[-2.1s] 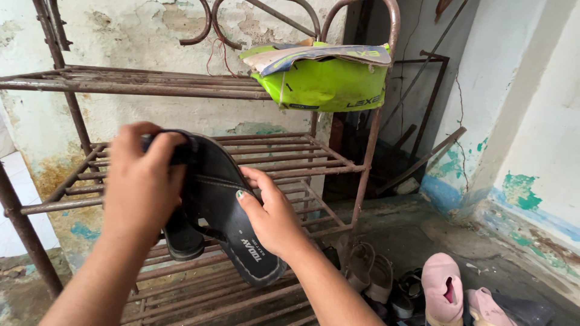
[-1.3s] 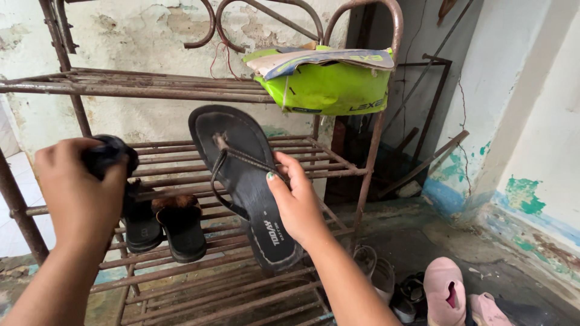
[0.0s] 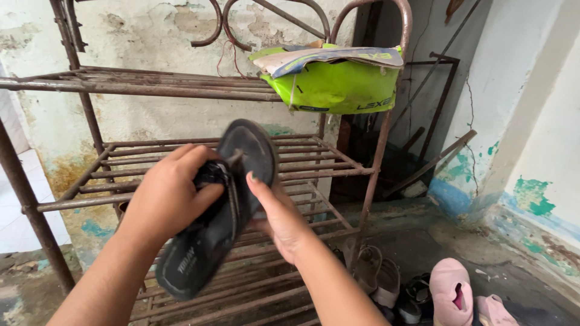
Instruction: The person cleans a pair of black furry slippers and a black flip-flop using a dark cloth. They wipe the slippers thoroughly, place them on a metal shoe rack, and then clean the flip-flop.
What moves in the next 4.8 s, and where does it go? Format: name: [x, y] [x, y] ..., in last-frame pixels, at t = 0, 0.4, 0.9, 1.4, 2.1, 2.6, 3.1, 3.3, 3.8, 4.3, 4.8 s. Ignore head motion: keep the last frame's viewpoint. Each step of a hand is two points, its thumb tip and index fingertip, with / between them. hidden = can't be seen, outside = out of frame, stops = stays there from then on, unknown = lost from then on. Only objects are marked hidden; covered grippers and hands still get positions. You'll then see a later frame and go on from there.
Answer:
black flip-flop: [222, 213] [233, 221] [256, 205] [228, 207] [221, 201] [215, 198] [254, 158] [250, 161] [255, 164] [230, 190] [211, 210]
dark patterned cloth: [210, 177] [213, 182] [256, 178] [198, 279] [171, 214] [185, 187] [241, 240] [195, 274] [231, 233] [212, 200] [180, 226]
left hand: [218, 187]/[215, 158] [220, 192]/[197, 157] [262, 191]/[244, 169] [219, 255]/[217, 234] [189, 160]/[171, 160] [201, 165]/[166, 141] [226, 248]/[247, 218] [189, 272]/[209, 242] [232, 230]/[246, 199] [228, 173]/[232, 139] [200, 209]/[213, 182]
right hand: [250, 174]/[238, 177] [280, 170]/[221, 182] [306, 165]/[234, 168] [286, 162]/[205, 177] [277, 172]/[197, 182] [252, 168]/[182, 190] [295, 155]/[233, 161] [297, 155]/[225, 167] [295, 158]/[237, 160] [251, 163]/[200, 179] [232, 172]/[184, 194]

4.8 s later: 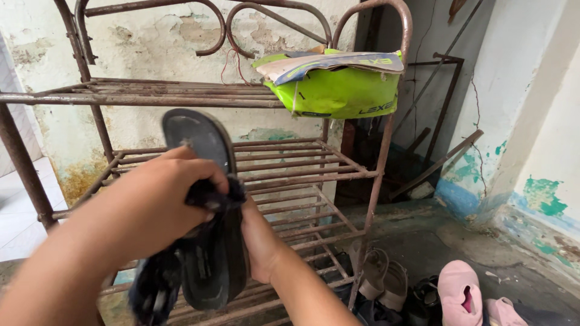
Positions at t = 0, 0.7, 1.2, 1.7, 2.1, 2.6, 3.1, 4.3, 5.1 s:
black flip-flop: [217, 219] [216, 222] [218, 209] [228, 204] [211, 206] [227, 205] [231, 219] [201, 198] [213, 158]
dark patterned cloth: [186, 235] [221, 167] [142, 147] [174, 169] [162, 157] [170, 174] [174, 204] [148, 196] [170, 223]
left hand: [205, 219]/[218, 192] [221, 170]/[229, 140] [125, 130]/[108, 107] [181, 134]/[163, 129] [182, 149]/[147, 125] [186, 159]/[165, 136] [192, 185]/[180, 156] [169, 147]/[159, 145] [172, 162]/[154, 165]
right hand: [237, 181]/[191, 203] [241, 188]/[192, 207] [263, 185]/[202, 215] [272, 179]/[195, 214] [229, 186]/[223, 186] [238, 191]/[234, 189] [243, 200]/[238, 199] [219, 188]/[214, 183] [225, 180]/[222, 177]

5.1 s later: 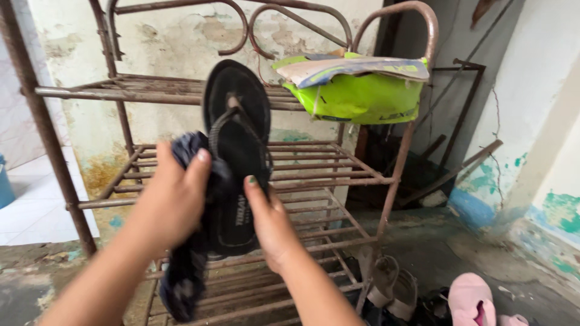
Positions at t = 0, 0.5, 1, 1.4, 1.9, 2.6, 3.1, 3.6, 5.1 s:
black flip-flop: [238, 156] [218, 193] [242, 160] [215, 187] [206, 151] [224, 153] [193, 178] [225, 146] [203, 134]
dark patterned cloth: [195, 217] [196, 180] [247, 226] [205, 168] [186, 217] [185, 241] [154, 201] [196, 241] [212, 217]
left hand: [201, 158]/[182, 159] [191, 195]/[180, 162] [235, 258]/[244, 217] [200, 199]/[200, 158] [187, 218]/[155, 195] [174, 244]/[160, 220] [139, 194]/[144, 184] [222, 238]/[184, 220] [206, 233]/[206, 198]
right hand: [250, 178]/[244, 175] [234, 212]/[243, 189] [270, 187]/[264, 174] [238, 202]/[236, 185] [239, 173]/[243, 160] [257, 177]/[256, 163] [231, 196]/[230, 179] [261, 170]/[255, 153] [228, 203]/[223, 186]

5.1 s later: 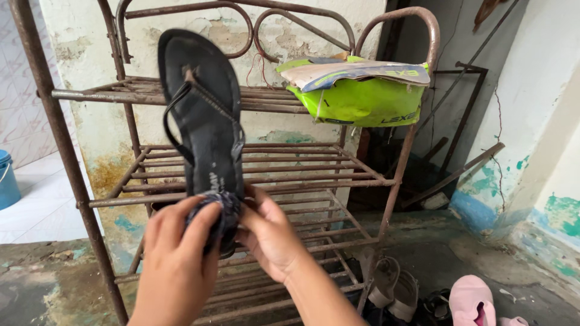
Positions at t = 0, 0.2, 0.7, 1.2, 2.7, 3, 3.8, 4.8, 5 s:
black flip-flop: [208, 136] [187, 141] [174, 140] [186, 158] [224, 149] [223, 144] [232, 128] [238, 137] [232, 142]
dark patterned cloth: [217, 217] [190, 177] [156, 201] [156, 215] [221, 251] [216, 245] [209, 229] [201, 225] [193, 225]
left hand: [212, 233]/[212, 198] [194, 203]/[189, 173] [178, 200]/[136, 177] [171, 208]/[146, 183] [217, 267]/[239, 246] [221, 269]/[229, 240] [203, 240]/[233, 217] [205, 234]/[193, 200] [200, 229]/[187, 193]
right hand: [233, 204]/[228, 187] [224, 216]/[219, 198] [214, 222]/[215, 196] [226, 200]/[200, 188] [253, 175]/[236, 156] [257, 175]/[233, 157] [267, 155]/[223, 157] [270, 173]/[214, 166] [267, 179]/[214, 175]

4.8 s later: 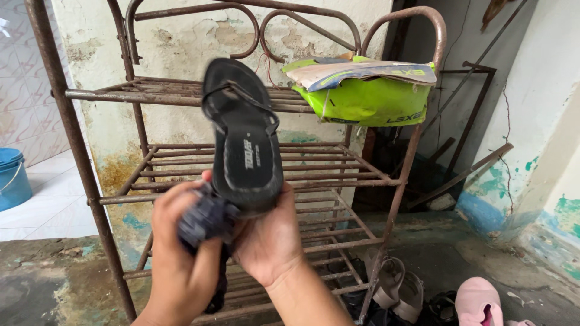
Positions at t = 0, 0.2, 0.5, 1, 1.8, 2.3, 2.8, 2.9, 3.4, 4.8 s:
black flip-flop: [243, 136] [238, 141] [220, 140] [229, 150] [234, 147] [226, 145] [231, 149] [227, 145] [212, 136] [239, 164]
dark patterned cloth: [207, 222] [199, 222] [186, 210] [186, 220] [189, 224] [234, 201] [195, 228] [196, 219] [172, 208] [231, 148]
left hand: [211, 232]/[198, 198] [206, 227]/[193, 190] [187, 208]/[179, 176] [182, 159]/[205, 171] [215, 194]/[214, 161] [221, 204]/[241, 179] [215, 193]/[222, 165] [212, 189]/[218, 163] [196, 177]/[188, 154] [235, 153]/[243, 122]
right hand: [274, 172]/[219, 165] [272, 178]/[219, 173] [268, 182]/[225, 180] [277, 186]/[234, 186] [270, 183]/[225, 184] [267, 186]/[232, 185] [268, 183]/[236, 180] [266, 182]/[241, 173] [251, 176]/[243, 158] [255, 186]/[256, 158]

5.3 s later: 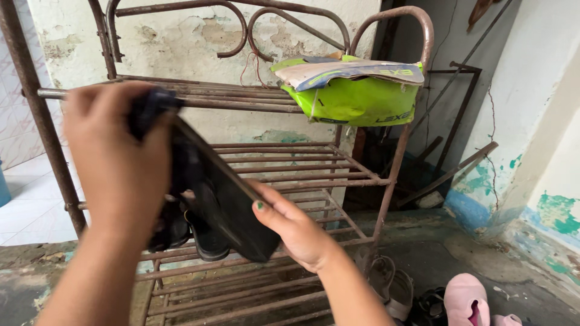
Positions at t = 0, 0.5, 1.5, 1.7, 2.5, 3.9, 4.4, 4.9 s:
black flip-flop: [216, 186] [215, 198] [223, 199] [212, 199] [237, 172] [232, 172] [223, 166] [209, 171]
dark patterned cloth: [165, 149] [147, 142] [173, 183] [159, 166] [198, 157] [222, 156] [207, 151] [198, 150]
left hand: [168, 115]/[151, 94] [133, 107]/[105, 102] [187, 141]/[156, 130] [179, 135]/[147, 119] [197, 165]/[194, 138] [219, 168]/[221, 140] [202, 165]/[203, 134] [192, 164]/[196, 132]
right hand: [256, 202]/[245, 183] [272, 208]/[244, 205] [270, 215]/[238, 222] [257, 213]/[216, 223] [252, 205]/[258, 189] [242, 199]/[247, 183] [229, 199]/[232, 182] [231, 197]/[228, 184]

